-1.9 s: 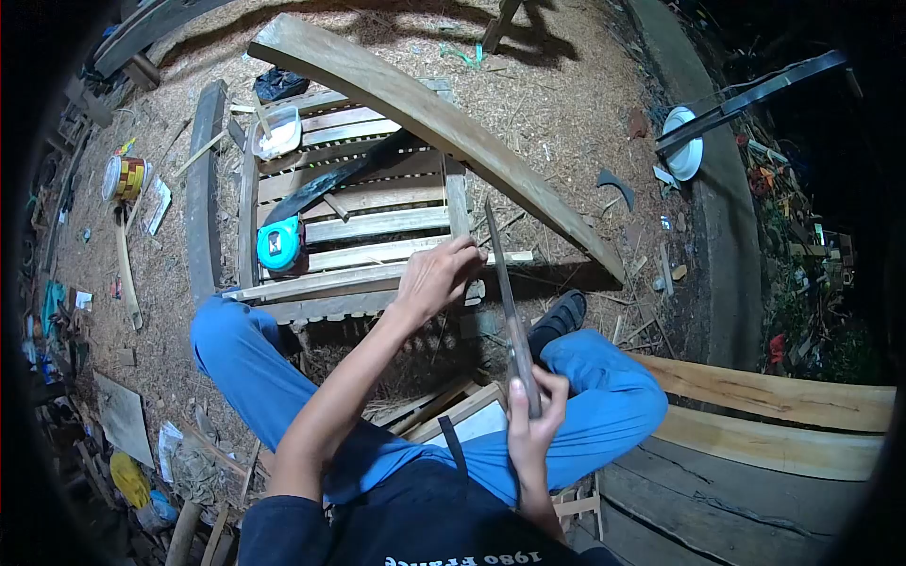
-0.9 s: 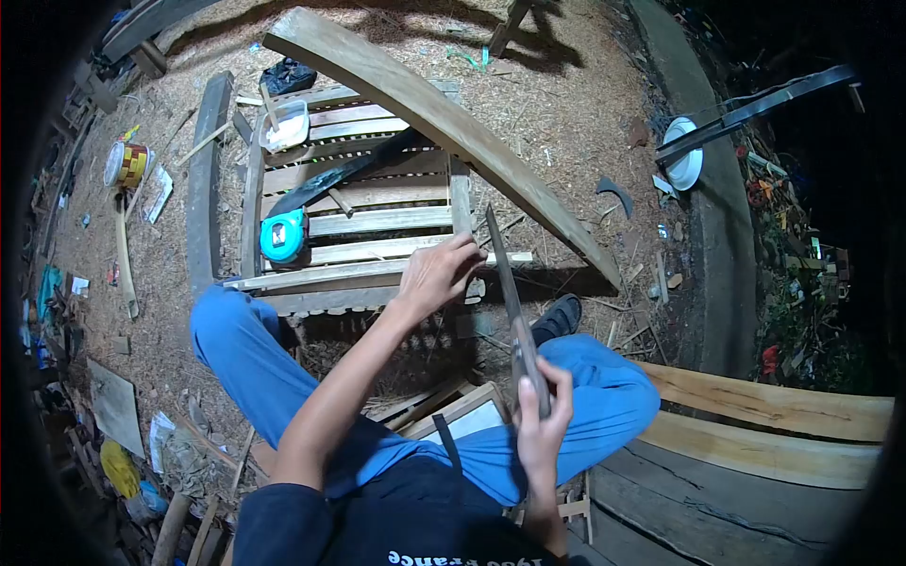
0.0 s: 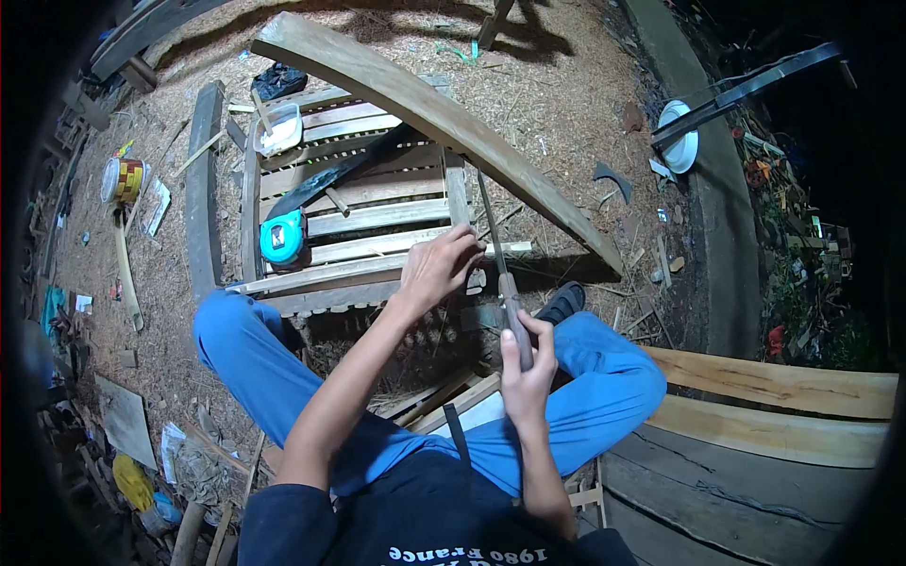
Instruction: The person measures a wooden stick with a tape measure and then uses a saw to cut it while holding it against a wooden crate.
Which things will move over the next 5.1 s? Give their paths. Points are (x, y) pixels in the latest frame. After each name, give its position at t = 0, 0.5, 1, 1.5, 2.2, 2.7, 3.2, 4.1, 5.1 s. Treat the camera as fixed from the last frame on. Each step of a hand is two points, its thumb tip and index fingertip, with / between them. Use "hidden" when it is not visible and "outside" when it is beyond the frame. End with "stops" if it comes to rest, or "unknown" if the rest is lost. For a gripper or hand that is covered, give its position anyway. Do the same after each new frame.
hand saw with wooden handle: (505, 277) (518, 318) (511, 279) (519, 313) (520, 315) (507, 269) (520, 309) (504, 256) (512, 286)
right hand: (503, 335)/(514, 319) (524, 380)/(536, 363) (517, 328)/(524, 314) (526, 373)/(529, 359) (531, 369)/(536, 353) (516, 320)/(518, 310) (531, 366)/(534, 356) (515, 296)/(518, 290) (524, 330)/(526, 325)

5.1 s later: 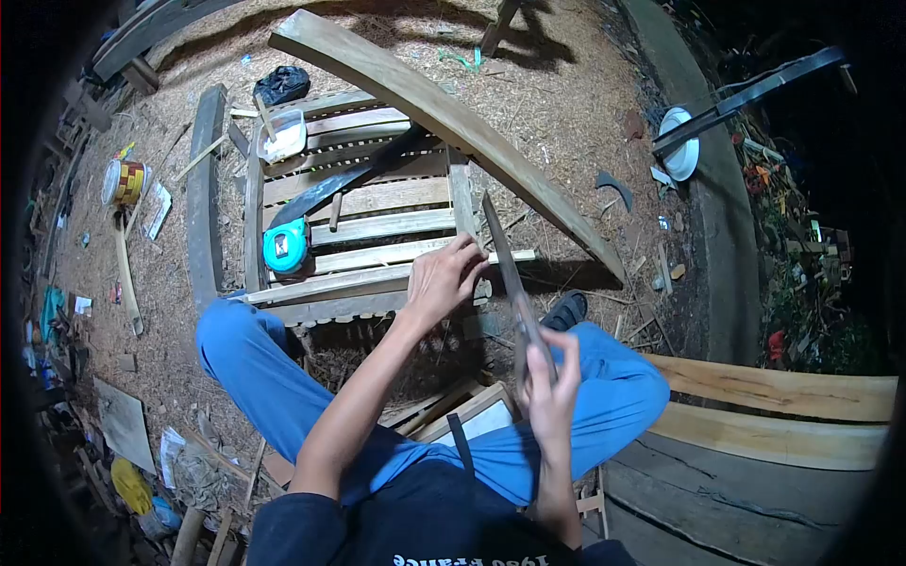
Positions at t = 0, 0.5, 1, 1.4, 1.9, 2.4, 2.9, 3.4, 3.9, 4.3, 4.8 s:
hand saw with wooden handle: (520, 297) (515, 289) (522, 323) (524, 316) (515, 285) (520, 316) (506, 274) (519, 319) (514, 303) (514, 285) (512, 292)
right hand: (531, 342)/(532, 336) (524, 338)/(533, 327) (531, 372)/(536, 359) (533, 368)/(533, 348) (527, 335)/(533, 306) (526, 356)/(532, 327) (516, 330)/(526, 304) (534, 374)/(540, 347) (525, 354)/(533, 331) (524, 332)/(532, 310) (521, 342)/(527, 319)

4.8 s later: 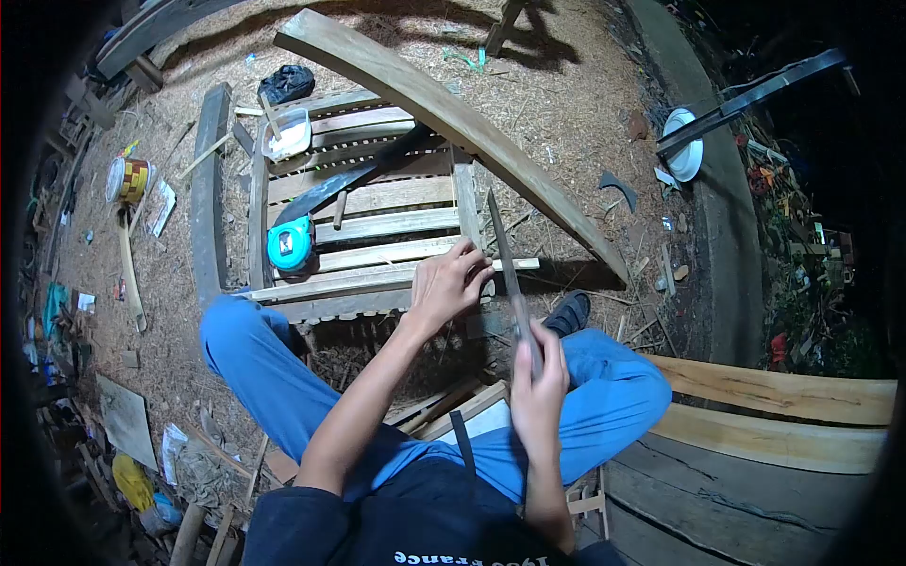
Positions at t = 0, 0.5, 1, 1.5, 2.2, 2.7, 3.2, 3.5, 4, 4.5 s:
hand saw with wooden handle: (515, 291) (520, 323) (517, 333) (519, 322) (515, 283) (525, 313) (523, 298) (530, 317) (522, 287) (530, 309)
left hand: (490, 267)/(483, 260) (490, 269)/(482, 262) (466, 279)/(469, 268) (486, 264)/(479, 258) (485, 270)/(478, 263) (485, 265)/(474, 260) (486, 267)/(474, 262) (488, 271)/(476, 267) (488, 268)/(475, 263) (486, 260)/(473, 256)
right hand: (524, 341)/(530, 318) (530, 379)/(537, 359) (531, 383)/(537, 361) (530, 377)/(538, 354) (524, 333)/(532, 311) (539, 362)/(545, 341) (536, 345)/(541, 324) (546, 365)/(550, 347) (533, 332)/(539, 313) (547, 352)/(552, 331)

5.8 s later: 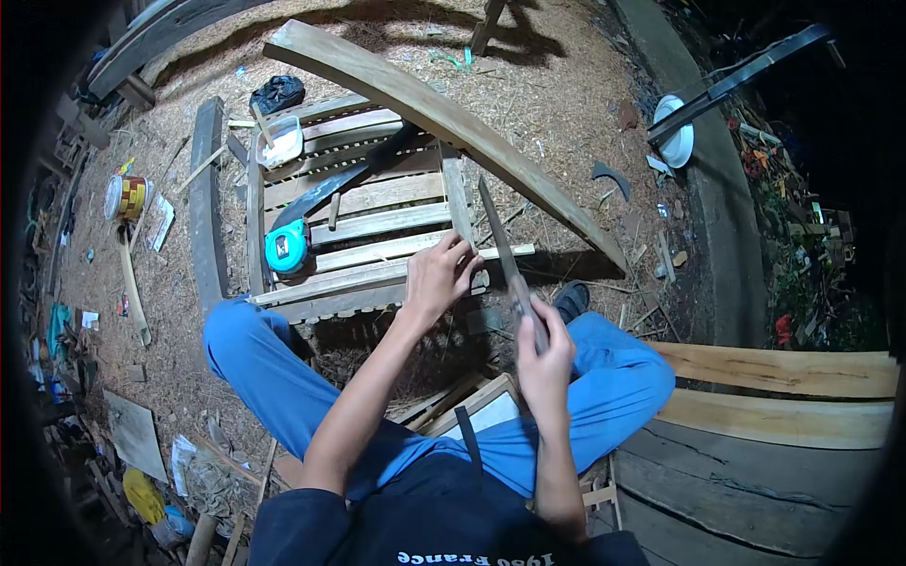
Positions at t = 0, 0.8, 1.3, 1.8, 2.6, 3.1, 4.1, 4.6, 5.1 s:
hand saw with wooden handle: (514, 272) (510, 267) (523, 303) (526, 317) (523, 305) (517, 286) (523, 306) (513, 277) (520, 307)
right hand: (529, 318)/(535, 299) (520, 308)/(525, 290) (536, 346)/(541, 325) (543, 360)/(549, 336) (540, 355)/(546, 331) (528, 335)/(532, 313) (537, 354)/(544, 332) (524, 321)/(530, 298) (535, 354)/(538, 331)

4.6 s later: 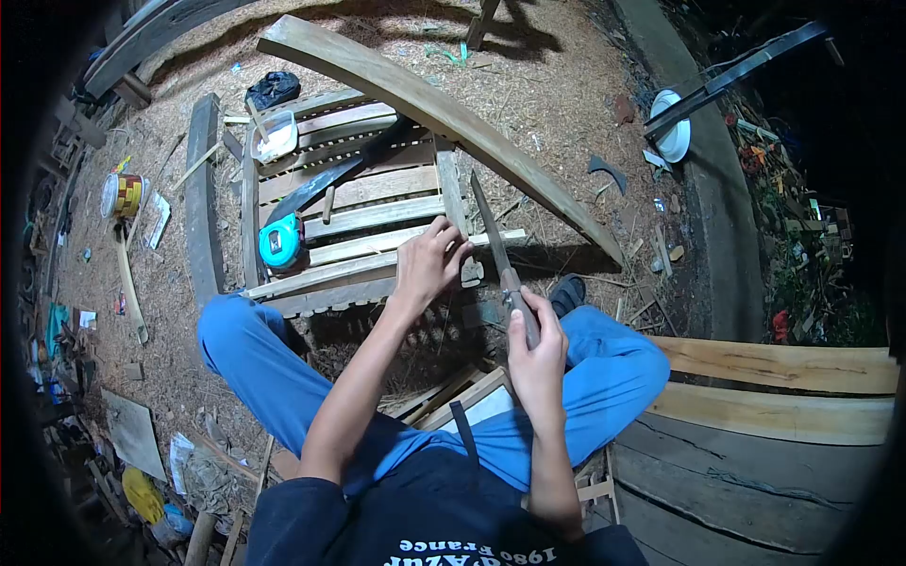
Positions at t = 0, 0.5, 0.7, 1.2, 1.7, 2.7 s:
hand saw with wooden handle: (507, 269) (514, 299) (506, 263) (511, 297) (512, 298) (505, 280)
right hand: (518, 313)/(524, 290) (529, 346)/(532, 323) (520, 304)/(524, 292) (528, 352)/(533, 326) (528, 344)/(532, 322) (516, 326)/(523, 311)

